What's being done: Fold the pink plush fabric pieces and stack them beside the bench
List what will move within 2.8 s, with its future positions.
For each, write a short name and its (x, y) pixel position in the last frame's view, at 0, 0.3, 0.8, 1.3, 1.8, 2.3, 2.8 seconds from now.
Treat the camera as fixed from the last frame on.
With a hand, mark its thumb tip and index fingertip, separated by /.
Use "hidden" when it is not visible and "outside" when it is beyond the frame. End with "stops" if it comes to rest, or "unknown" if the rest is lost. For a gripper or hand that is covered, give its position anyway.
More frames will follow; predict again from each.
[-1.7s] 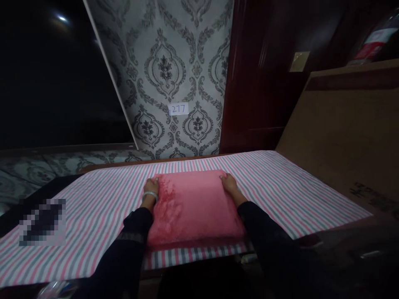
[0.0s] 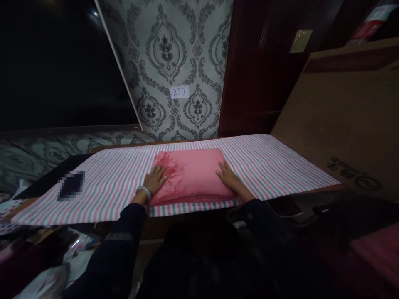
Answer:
folded pink plush fabric: (192, 176) (192, 173) (192, 176) (192, 175) (191, 175) (201, 182) (203, 182)
left hand: (166, 175)/(165, 167) (174, 188)/(173, 175) (173, 202)/(172, 187) (153, 184)/(154, 185) (161, 182)/(161, 183) (174, 200)/(180, 198) (175, 197)/(178, 191)
right hand: (217, 171)/(219, 163) (212, 185)/(211, 173) (223, 196)/(222, 183) (236, 183)/(232, 183) (226, 178)/(225, 178) (243, 179)/(243, 177) (234, 192)/(232, 193)

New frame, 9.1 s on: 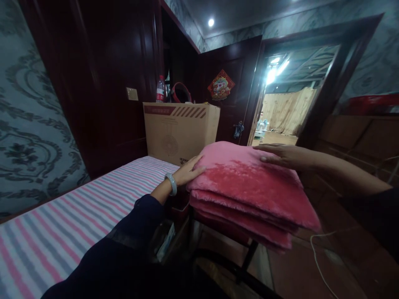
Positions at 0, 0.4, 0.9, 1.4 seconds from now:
left hand: (206, 167)/(205, 154) (209, 180)/(207, 160) (202, 192)/(205, 171) (155, 224)/(157, 201)

